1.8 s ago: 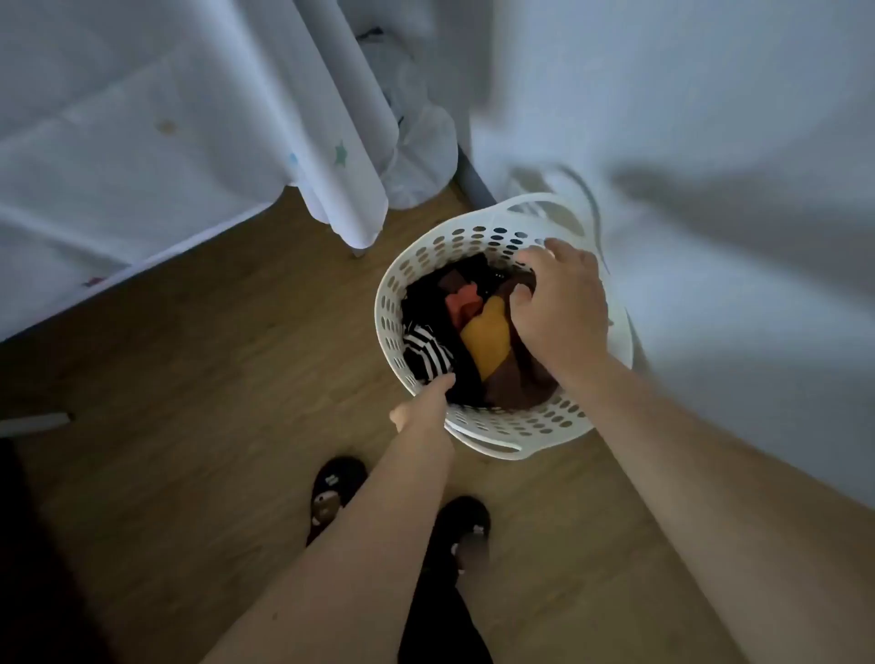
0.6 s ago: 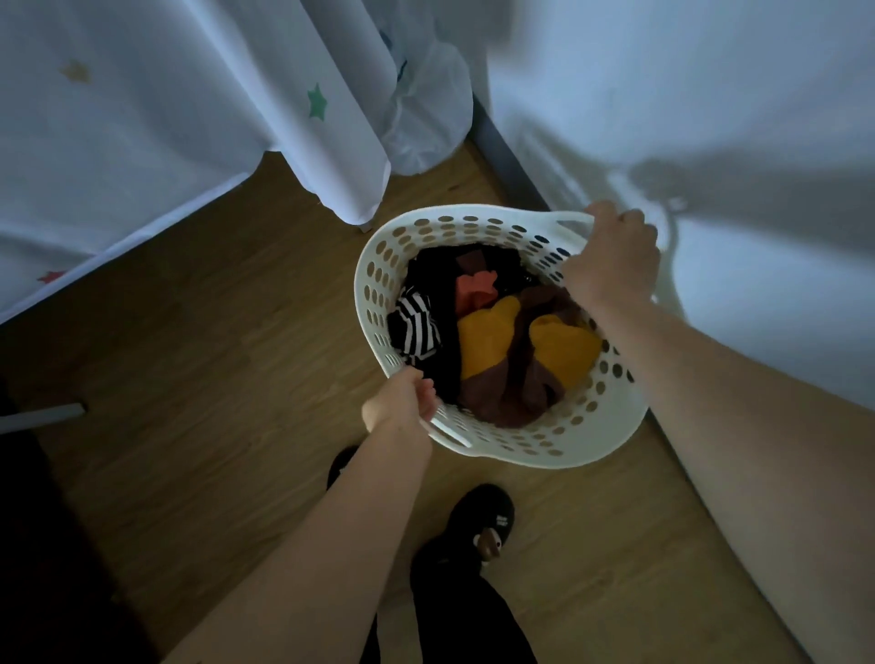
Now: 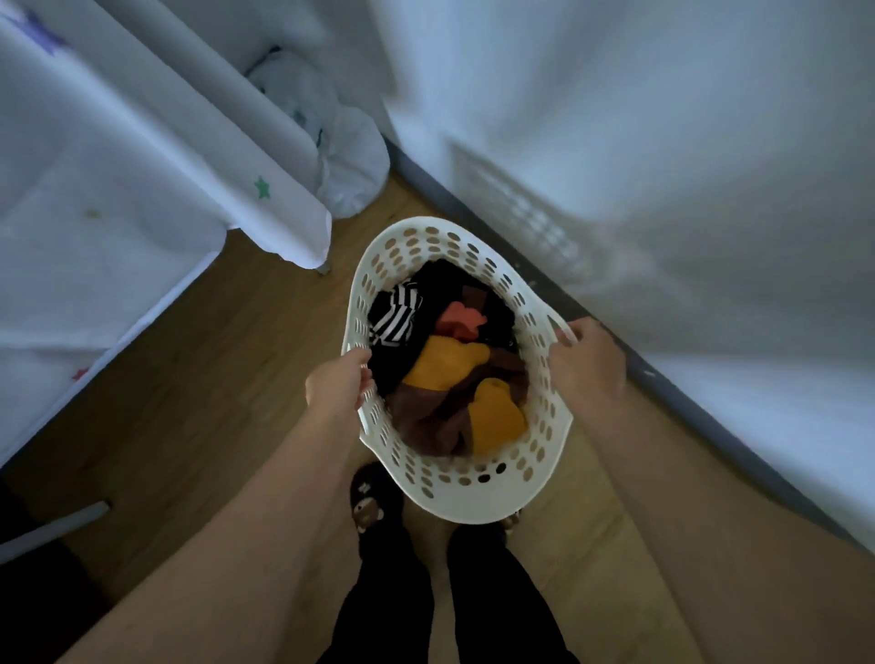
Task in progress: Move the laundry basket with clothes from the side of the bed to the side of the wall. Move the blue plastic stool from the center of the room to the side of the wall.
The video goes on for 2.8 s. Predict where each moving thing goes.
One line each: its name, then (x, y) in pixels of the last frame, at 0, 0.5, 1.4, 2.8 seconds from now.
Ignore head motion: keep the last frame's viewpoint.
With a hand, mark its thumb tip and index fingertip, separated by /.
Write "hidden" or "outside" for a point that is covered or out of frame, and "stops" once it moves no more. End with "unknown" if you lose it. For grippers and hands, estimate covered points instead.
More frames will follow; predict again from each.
white laundry basket with clothes: (455, 370) (614, 531) outside outside
left hand: (369, 353)/(369, 363) (499, 394)/(490, 409) (703, 640)/(678, 609) outside
right hand: (560, 338)/(560, 330) (744, 575)/(728, 574) outside outside

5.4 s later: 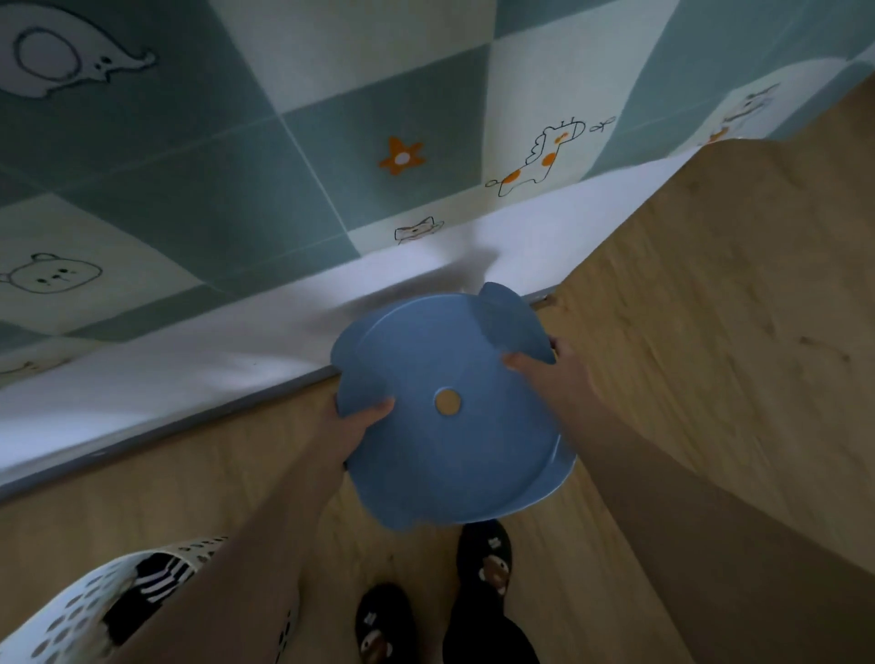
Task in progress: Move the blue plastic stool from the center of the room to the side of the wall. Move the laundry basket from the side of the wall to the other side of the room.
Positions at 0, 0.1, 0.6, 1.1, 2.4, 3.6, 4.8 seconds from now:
white laundry basket with clothes: (144, 609) (144, 609) (144, 609) (144, 609) (171, 660) outside outside
blue plastic stool: (448, 405) (451, 402) (478, 388) (547, 336) (547, 336) (547, 336) hidden
left hand: (395, 397)/(380, 378) (399, 387)/(381, 372) (371, 384)/(325, 364) (60, 556)/(58, 504) outside outside unknown
right hand: (501, 352)/(529, 332) (502, 346)/(528, 332) (516, 350)/(544, 310) (269, 504)/(294, 449) outside unknown

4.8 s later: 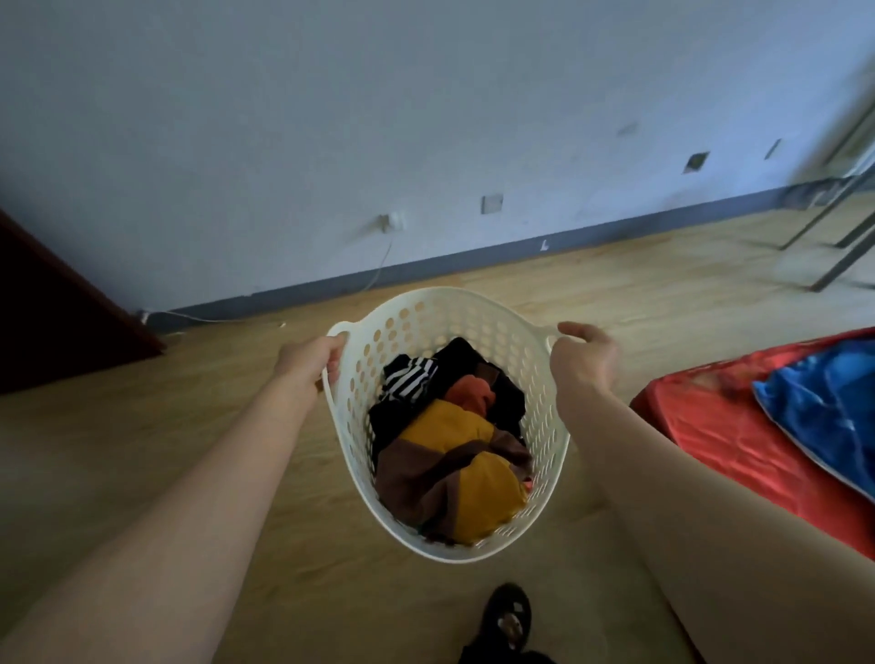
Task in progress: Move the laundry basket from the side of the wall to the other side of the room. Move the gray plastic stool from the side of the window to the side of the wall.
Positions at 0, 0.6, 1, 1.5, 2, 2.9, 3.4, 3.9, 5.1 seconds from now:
white laundry basket with clothes: (448, 424) (552, 241) (641, 185) (744, 165) (784, 180) (734, 238) stops
gray plastic stool: (845, 226) (845, 226) (845, 226) (845, 226) (845, 226) (845, 226) (845, 226) (845, 226) outside
left hand: (348, 342)/(342, 352) (506, 155)/(507, 152) (621, 96)/(621, 91) (729, 82)/(731, 77) (770, 111)/(770, 111) (731, 184)/(725, 188) outside/(867, 149) outside outside
right hand: (567, 357)/(560, 323) (663, 179)/(657, 157) (754, 130)/(753, 114) (868, 107)/(866, 95) outside (814, 214)/(809, 211) outside outside outside

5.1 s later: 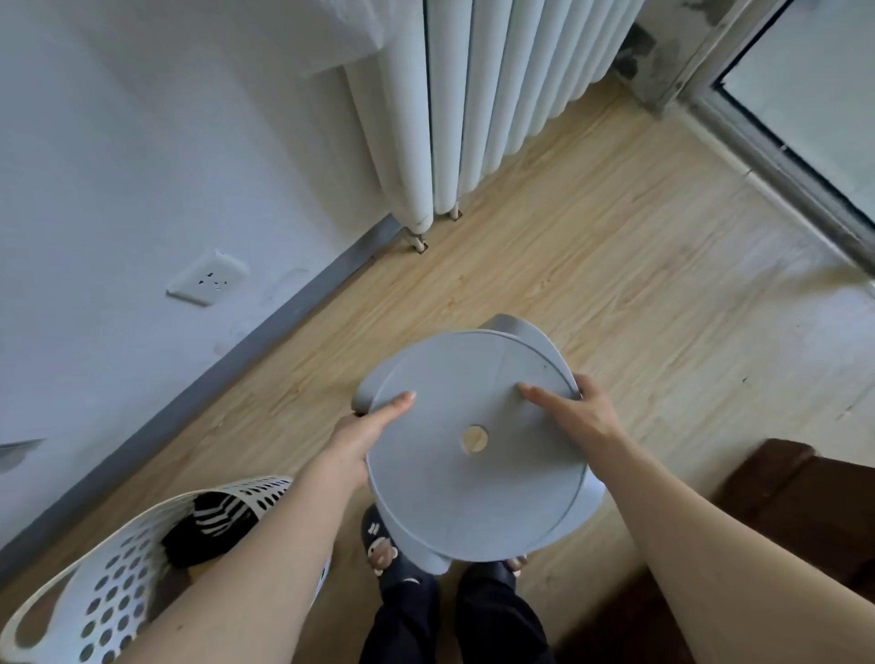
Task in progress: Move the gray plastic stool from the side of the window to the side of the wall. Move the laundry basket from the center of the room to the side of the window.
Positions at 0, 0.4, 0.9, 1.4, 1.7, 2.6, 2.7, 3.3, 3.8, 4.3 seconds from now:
white laundry basket with clothes: (171, 575) (171, 575) (171, 575) (171, 575) (171, 575) (171, 575) (171, 575) (209, 603) outside outside
gray plastic stool: (474, 441) (380, 386) (279, 353) (265, 349) stops
left hand: (417, 398)/(412, 410) (298, 350)/(306, 363) (191, 360)/(192, 355) (157, 354)/(130, 347) (154, 367)/(131, 338) outside outside (51, 618)/(62, 603) (72, 663)/outside (272, 660)/(311, 612)
right hand: (519, 386)/(547, 378) (412, 323)/(445, 306) (295, 305)/(331, 277) (283, 316)/(311, 260) (244, 347)/(268, 286) outside outside outside outside outside

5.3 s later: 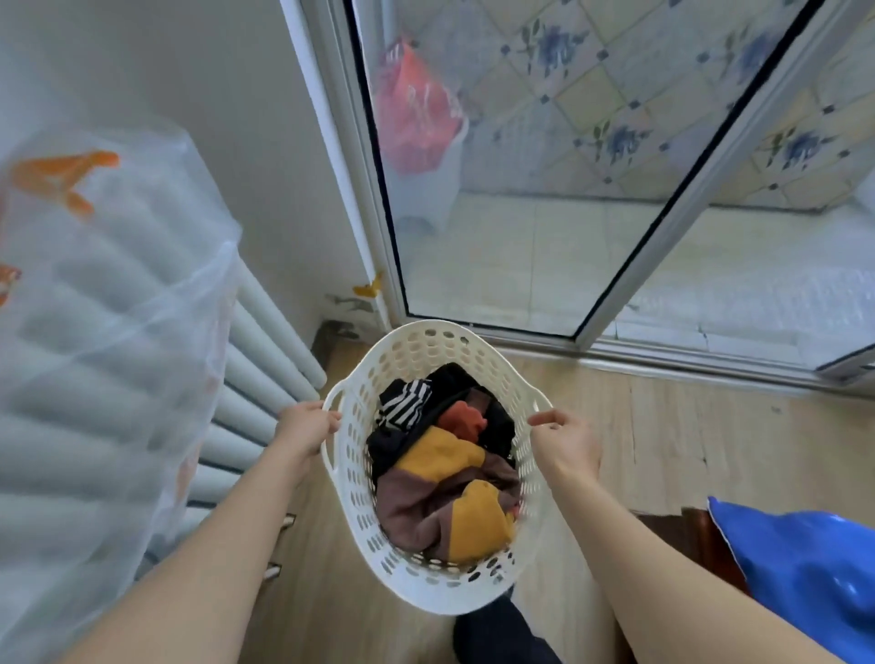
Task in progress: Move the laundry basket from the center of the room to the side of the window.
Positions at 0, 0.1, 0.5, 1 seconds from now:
white laundry basket with clothes: (440, 465) (443, 436) (436, 379) (443, 382)
left hand: (332, 428)/(335, 409) (344, 401)/(347, 389) (360, 350)/(366, 351) (381, 361)/(376, 376)
right hand: (546, 442)/(526, 420) (538, 410)/(521, 390) (497, 331)/(484, 320) (479, 323)/(477, 309)

